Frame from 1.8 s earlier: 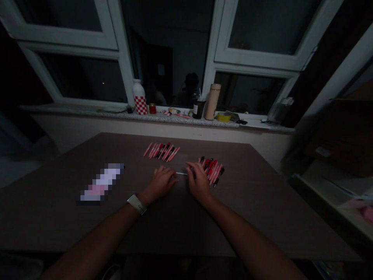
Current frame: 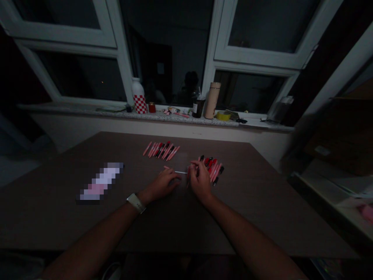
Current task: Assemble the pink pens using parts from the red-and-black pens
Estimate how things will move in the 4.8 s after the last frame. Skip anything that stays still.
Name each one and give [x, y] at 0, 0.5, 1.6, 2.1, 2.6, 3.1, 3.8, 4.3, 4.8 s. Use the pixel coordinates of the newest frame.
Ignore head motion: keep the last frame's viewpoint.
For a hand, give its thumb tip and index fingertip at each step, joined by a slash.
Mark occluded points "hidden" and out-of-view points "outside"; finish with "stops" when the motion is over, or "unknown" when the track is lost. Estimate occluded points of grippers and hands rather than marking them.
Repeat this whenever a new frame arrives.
pink pen front section: [195, 163] [194, 163] [192, 164] [191, 165] [190, 166] [189, 166] [183, 172] stops
left hand: [179, 183]/[181, 180] [184, 191]/[189, 188] [179, 183]/[180, 182] [178, 175]/[180, 177] [178, 183]/[179, 183] [177, 177]/[178, 178] [176, 171]/[179, 172] stops
right hand: [193, 166]/[191, 163] [193, 166]/[191, 163] [191, 167]/[188, 163] [188, 169]/[186, 166] [187, 170]/[184, 167] [186, 171]/[184, 167] [181, 174]/[178, 173] [182, 173]/[180, 172] [184, 172]/[180, 172]

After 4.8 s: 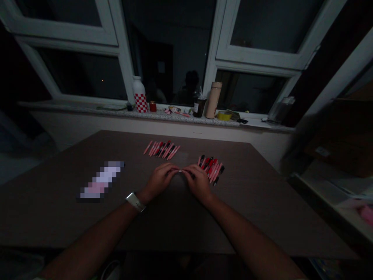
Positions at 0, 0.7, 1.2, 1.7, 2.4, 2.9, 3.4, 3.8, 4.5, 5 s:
pink pen front section: [184, 171] [185, 172] [184, 171] [185, 171] [186, 170] [202, 160] [195, 165] [191, 165] [188, 167] [187, 168]
right hand: [185, 171]/[180, 171] [184, 172]/[181, 170] [183, 172]/[181, 171] [182, 172]/[181, 170] [184, 171]/[183, 169] [198, 161]/[198, 160] [189, 166]/[191, 166] [191, 163]/[195, 164] [188, 165]/[191, 165] [186, 166]/[187, 167]

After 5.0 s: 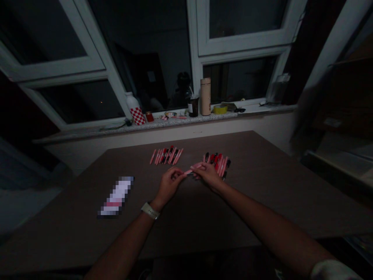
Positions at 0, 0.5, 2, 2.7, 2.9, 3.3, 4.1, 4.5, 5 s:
white pen refill: [187, 174] [187, 174] [186, 170] [186, 170] [186, 171] [184, 170] [186, 175] [184, 172] [179, 170]
left hand: [186, 175]/[183, 176] [180, 169]/[180, 170] [181, 179]/[182, 179] [182, 177]/[183, 178] [182, 176]/[184, 176] [182, 176]/[186, 176] [183, 175]/[182, 174] [180, 170]/[179, 170] [177, 167]/[174, 166]
right hand: [190, 168]/[193, 168] [188, 172]/[188, 171] [196, 169]/[194, 166] [197, 171]/[194, 166] [197, 173]/[194, 168] [196, 174]/[193, 167] [195, 173]/[196, 173] stops

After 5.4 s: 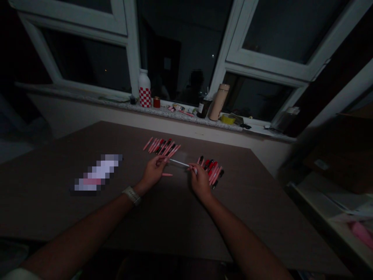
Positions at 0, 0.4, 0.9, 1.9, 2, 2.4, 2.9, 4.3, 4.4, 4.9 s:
pink pen barrel: [167, 175] [167, 175] [167, 175] [167, 175] [167, 175] [167, 175] [168, 174] [162, 156] [164, 157] [171, 164]
pink pen front section: [194, 169] [194, 170] [196, 169] [195, 170] [194, 172] [189, 175] stops
white pen refill: [180, 163] [178, 164] [180, 163] [179, 165] [179, 165] [177, 166] [181, 161] [174, 168] [174, 168] [178, 172]
left hand: [170, 159]/[169, 159] [172, 161]/[171, 160] [169, 160]/[170, 160] [173, 162]/[172, 161] [173, 161]/[172, 160] [175, 163]/[173, 161] [172, 175]/[169, 173] [162, 152]/[161, 153] [165, 153]/[163, 154] [173, 161]/[169, 162]
right hand: [192, 168]/[188, 165] [191, 169]/[187, 166] [192, 167]/[188, 165] [189, 168]/[186, 167] [187, 169]/[185, 169] [183, 172]/[182, 175] [184, 171]/[183, 172] [181, 176]/[179, 178] [181, 176]/[179, 177] [181, 174]/[180, 175]

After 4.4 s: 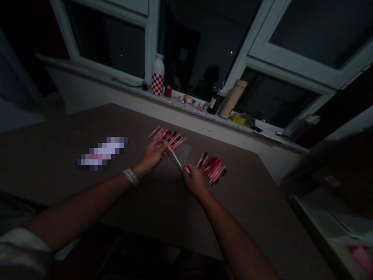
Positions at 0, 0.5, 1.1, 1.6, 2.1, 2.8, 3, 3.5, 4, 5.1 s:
pink pen barrel: [168, 146] [174, 155] [172, 149] [169, 147] [176, 156] stops
pink pen front section: [187, 170] [189, 169] [189, 168] [186, 168] [184, 167] [184, 163] stops
left hand: [169, 143]/[167, 143] [177, 152]/[173, 152] [176, 151]/[172, 152] [176, 150]/[172, 151] [183, 159]/[178, 160] [183, 158]/[183, 159] stops

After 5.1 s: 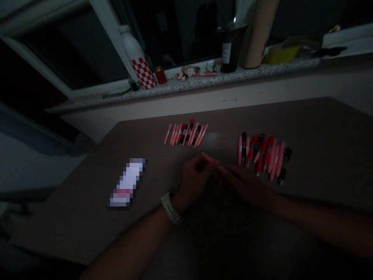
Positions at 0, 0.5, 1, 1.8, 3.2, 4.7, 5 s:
pink pen barrel: [208, 159] [205, 157] [206, 157] [200, 155] hidden hidden hidden
pink capped pen: [240, 150] [240, 150] [240, 150] [240, 150] [240, 150] [220, 135] [231, 161]
left hand: [218, 162]/[216, 165] [216, 161]/[215, 165] [216, 162]/[216, 165] [204, 155]/[202, 160] [191, 132]/[188, 128] [216, 153]/[214, 156] [210, 167]/[209, 166]
right hand: [219, 169]/[219, 180] [218, 170]/[218, 178] [219, 170]/[222, 184] [239, 171]/[218, 162] [228, 161]/[223, 152] [229, 164]/[225, 163] [228, 158]/[225, 161]

